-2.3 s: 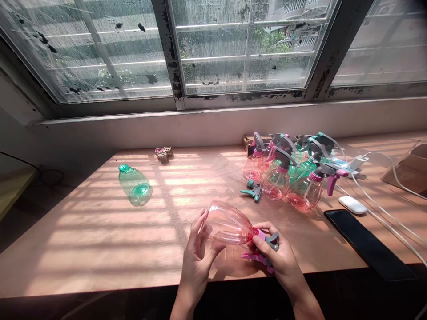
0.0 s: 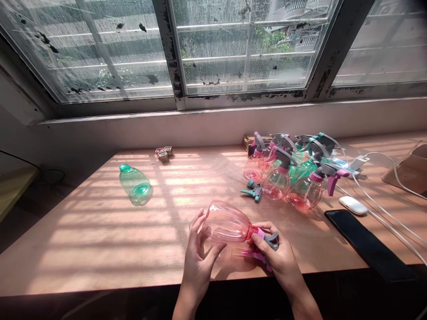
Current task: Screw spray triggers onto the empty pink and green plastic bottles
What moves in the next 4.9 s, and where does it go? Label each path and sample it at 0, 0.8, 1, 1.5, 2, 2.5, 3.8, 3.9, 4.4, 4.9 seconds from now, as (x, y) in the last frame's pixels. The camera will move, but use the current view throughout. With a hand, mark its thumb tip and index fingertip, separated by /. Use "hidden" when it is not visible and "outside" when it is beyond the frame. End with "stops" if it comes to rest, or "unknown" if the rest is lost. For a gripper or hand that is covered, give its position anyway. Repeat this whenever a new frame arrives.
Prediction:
pink plastic bottle: (228, 222) (227, 224) (223, 226) (224, 227) (229, 223) (227, 225) (228, 227) (230, 226) (214, 249) (207, 275)
pink and grey spray trigger: (267, 243) (266, 244) (263, 246) (264, 246) (269, 245) (267, 247) (266, 249) (269, 250) (266, 291) outside
left hand: (221, 238)/(206, 215) (225, 241)/(206, 216) (221, 239)/(204, 216) (224, 243)/(205, 217) (224, 242)/(207, 215) (226, 244)/(207, 215) (221, 243)/(204, 220) (223, 242)/(207, 218) (181, 262)/(195, 225) (169, 275)/(189, 239)
right hand: (253, 234)/(252, 231) (252, 234)/(252, 231) (249, 236)/(249, 234) (250, 234)/(249, 233) (256, 232)/(253, 234) (252, 236)/(250, 236) (250, 240)/(251, 243) (254, 239)/(253, 242) (239, 282)/(241, 266) (245, 283)/(243, 290)

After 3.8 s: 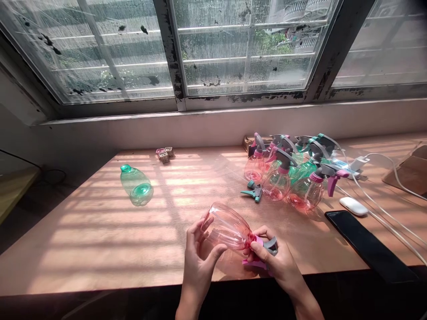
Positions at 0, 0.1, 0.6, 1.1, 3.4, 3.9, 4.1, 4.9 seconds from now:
pink plastic bottle: (229, 227) (231, 226) (215, 249) (208, 277) (291, 212) stops
pink and grey spray trigger: (266, 249) (270, 249) (266, 288) outside (316, 196) stops
green plastic bottle: (136, 184) (136, 184) (136, 184) (136, 184) (137, 187) (166, 220) (167, 230) (170, 238)
teal and grey spray trigger: (254, 191) (254, 191) (254, 191) (254, 191) (254, 191) (254, 191) (254, 191) (240, 224)
left hand: (222, 243)/(205, 220) (224, 242)/(208, 218) (182, 261)/(196, 225) (170, 274)/(190, 239) (144, 175)/(132, 170) (175, 220)/(158, 206) (177, 231)/(157, 214) (178, 244)/(159, 222)
right hand: (250, 240)/(251, 243) (255, 238)/(254, 242) (240, 282)/(242, 266) (246, 282)/(244, 289) (241, 228)/(242, 210) (223, 234)/(232, 216) (230, 219)/(242, 204) (238, 226)/(238, 215)

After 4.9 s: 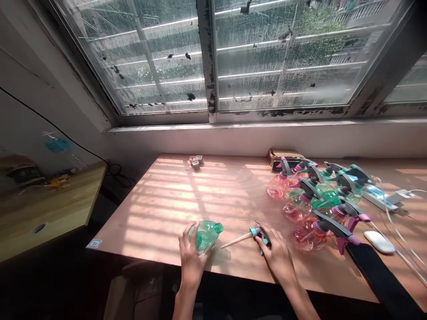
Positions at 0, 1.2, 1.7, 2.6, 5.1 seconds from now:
green plastic bottle: (206, 236) (207, 235) (233, 243) (237, 247) (236, 256)
teal and grey spray trigger: (261, 236) (275, 238) (263, 254) (270, 267) hidden
left hand: (212, 241)/(199, 223) (200, 244)/(207, 221) (232, 251)/(232, 230) (229, 258)/(213, 227) (229, 273)/(220, 236)
right hand: (259, 236)/(259, 226) (274, 237)/(276, 229) (264, 250)/(262, 239) (258, 269)/(254, 259) unknown

